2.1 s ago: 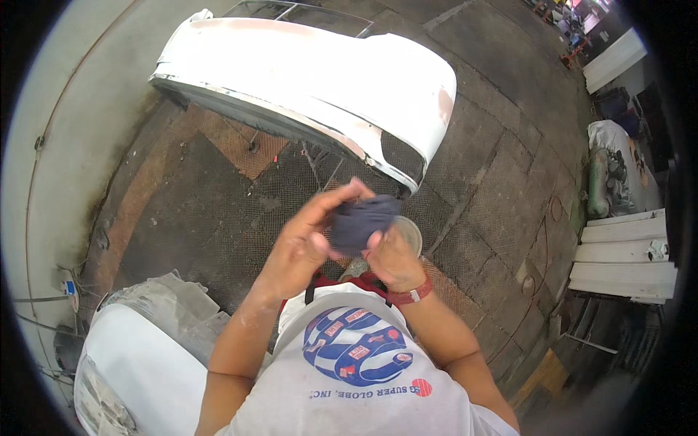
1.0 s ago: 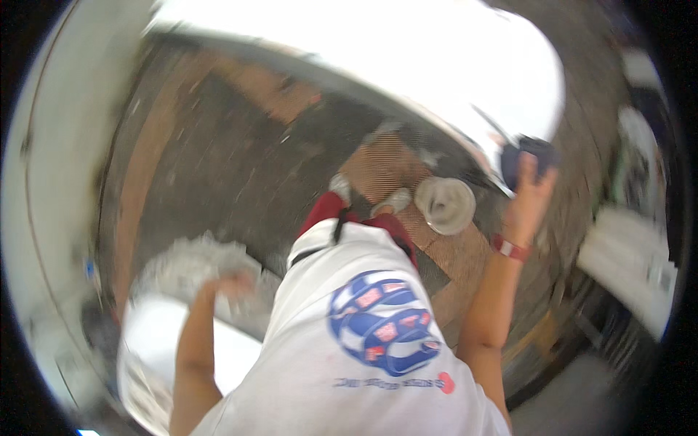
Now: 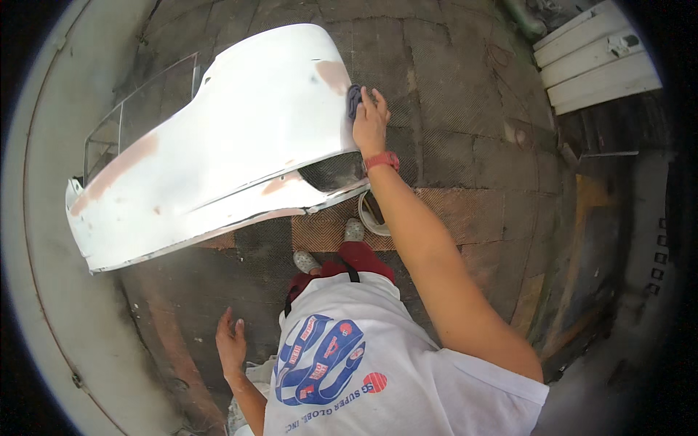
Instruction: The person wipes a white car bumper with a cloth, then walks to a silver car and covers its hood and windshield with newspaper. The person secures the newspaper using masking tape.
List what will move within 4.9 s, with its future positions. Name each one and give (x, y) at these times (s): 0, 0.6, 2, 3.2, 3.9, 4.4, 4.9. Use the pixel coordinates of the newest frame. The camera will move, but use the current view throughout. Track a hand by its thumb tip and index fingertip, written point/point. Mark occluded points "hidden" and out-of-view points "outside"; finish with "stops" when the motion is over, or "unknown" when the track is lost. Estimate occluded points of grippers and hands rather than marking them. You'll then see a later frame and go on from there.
dark blue cloth: (354, 102) (240, 230) (367, 177) (360, 157) (359, 134) (350, 155) (353, 172)
left hand: (239, 322)/(229, 310) (210, 235)/(219, 206) (276, 211)/(278, 214) (261, 223)/(260, 234) (271, 219)/(277, 229) (268, 222)/(270, 228) (267, 230)/(270, 237)
right hand: (356, 107)/(360, 87) (250, 246)/(236, 218) (361, 190)/(365, 176) (345, 157)/(343, 138) (329, 137)/(329, 115) (348, 158)/(349, 148) (358, 165)/(354, 174)

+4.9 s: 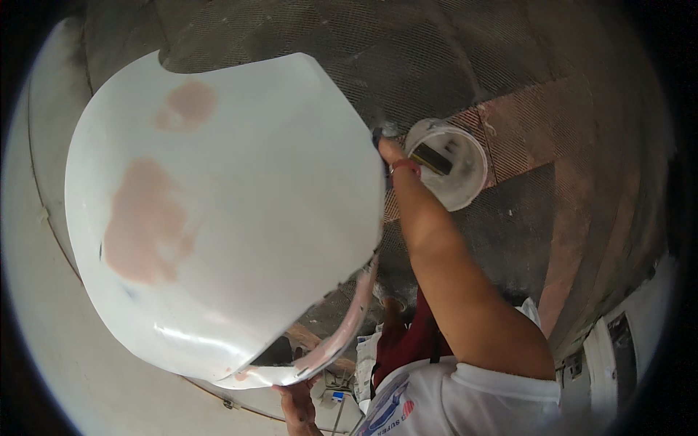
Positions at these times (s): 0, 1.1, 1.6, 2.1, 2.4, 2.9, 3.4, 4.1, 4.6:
dark blue cloth: (377, 138) (237, 332) (253, 378) (350, 292) (329, 320) (341, 357) (332, 402) (384, 256) (396, 167)
left hand: (273, 387)/(289, 359) (318, 361)/(329, 341) (336, 343)/(335, 331) (354, 347)/(362, 346) (342, 348)/(347, 340) (317, 358)/(332, 339) (318, 397)/(343, 377) (368, 356)/(374, 354) (349, 390)/(349, 385)
right hand: (379, 129)/(382, 136) (274, 357)/(243, 359) (270, 382)/(249, 376) (357, 300)/(354, 268) (318, 319)/(314, 312) (346, 367)/(340, 341) (339, 400)/(318, 400) (393, 243)/(377, 225) (394, 169)/(385, 172)

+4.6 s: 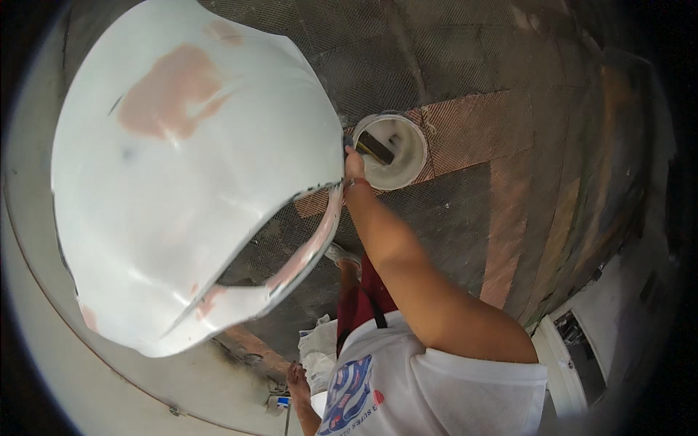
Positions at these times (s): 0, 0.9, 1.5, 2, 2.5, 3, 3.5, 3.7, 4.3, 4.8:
dark blue cloth: (348, 144) (309, 65) (321, 106) (318, 252) (225, 342) (254, 272) (204, 325) (290, 335) (183, 284) (138, 342)
left hand: (298, 368)/(296, 364) (302, 353)/(298, 350) (306, 329)/(296, 319) (293, 338)/(285, 321) (211, 351)/(207, 333) (260, 279)/(258, 256) (231, 315)/(195, 319) (312, 353)/(273, 316) (278, 352)/(279, 336) (266, 368)/(266, 360)
right hand: (347, 144)/(338, 148) (306, 61)/(305, 60) (317, 105)/(310, 86) (330, 261)/(322, 237) (367, 322)/(364, 294) (489, 247)/(494, 230) (469, 204)/(468, 180) (363, 349)/(352, 328) (193, 297)/(164, 265) (158, 345)/(137, 343)

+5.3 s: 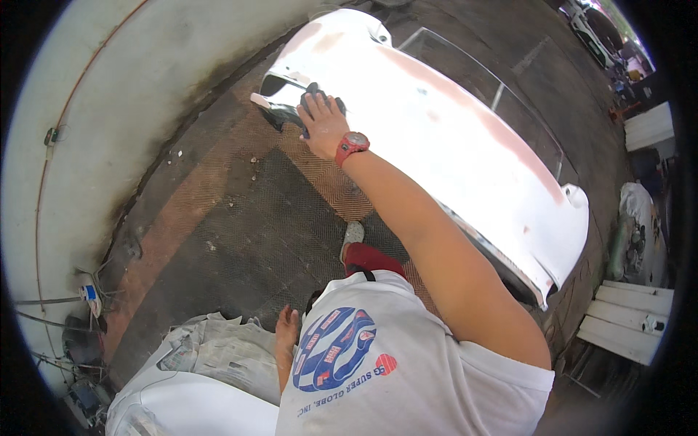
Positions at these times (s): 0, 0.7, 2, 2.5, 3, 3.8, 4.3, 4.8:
dark blue cloth: (320, 105) (342, 162) (287, 68) (330, 48) (293, 74) (356, 34) (300, 72) (323, 32)
left hand: (295, 311)/(287, 305) (239, 237)/(239, 235) (297, 71)/(293, 57) (333, 55)/(343, 38) (295, 70)/(294, 71) (353, 25)/(352, 31) (301, 70)/(305, 71) (321, 35)/(328, 31)
right hand: (303, 135)/(302, 105) (355, 188)/(352, 170) (376, 107)/(399, 107) (295, 199)/(302, 207) (268, 241)/(278, 249) (257, 241)/(266, 252) (258, 231)/(269, 244) (255, 235)/(267, 243)

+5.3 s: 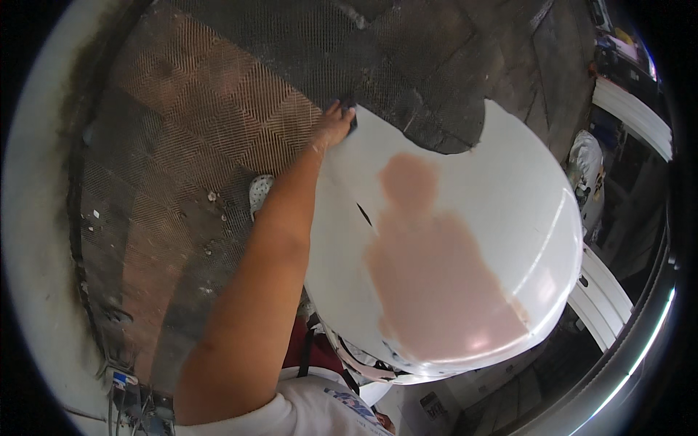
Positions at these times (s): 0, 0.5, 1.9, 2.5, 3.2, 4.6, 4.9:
dark blue cloth: (348, 118) (364, 213) (301, 182) (308, 228) (389, 235) (287, 156) (324, 151)
left hand: (351, 107)/(340, 103) (366, 254)/(364, 217) (293, 201)/(286, 202) (312, 275)/(320, 268) (397, 374)/(387, 355) (341, 261)/(334, 233) (407, 343)/(412, 323)
right hand: (373, 395)/(375, 390) (381, 403)/(383, 399) (389, 384)/(391, 378) (383, 363)/(384, 357) (389, 348)/(389, 344) (388, 363)/(391, 355) (351, 358)/(352, 353)

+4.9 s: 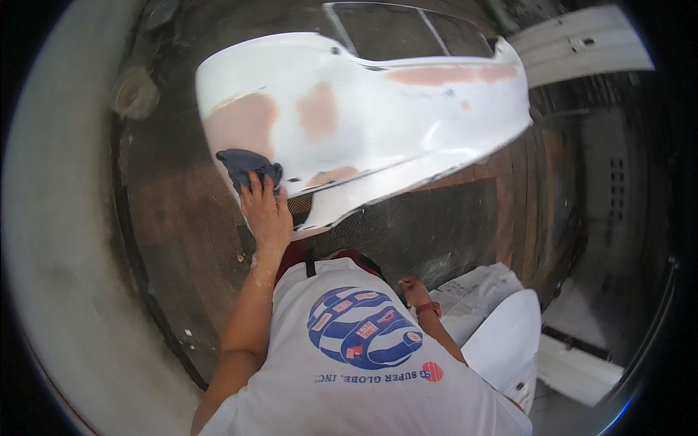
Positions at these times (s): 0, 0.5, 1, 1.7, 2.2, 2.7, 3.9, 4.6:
dark blue cloth: (248, 169) (260, 151) (277, 189) (450, 242) (460, 145) (460, 145) (460, 145) hidden
left hand: (281, 191)/(267, 177) (338, 213)/(355, 182) (410, 213)/(389, 204) (491, 173)/(479, 170) (457, 160)/(445, 163) (479, 171)/(468, 171) (474, 190)/(462, 193) (420, 254)/(409, 256)
right hand: (399, 281)/(404, 278) (409, 281)/(409, 278) (447, 266)/(444, 261) (513, 224)/(505, 225) (509, 186)/(504, 191) (515, 220)/(511, 222) (518, 177)/(515, 174) (533, 148)/(530, 148)

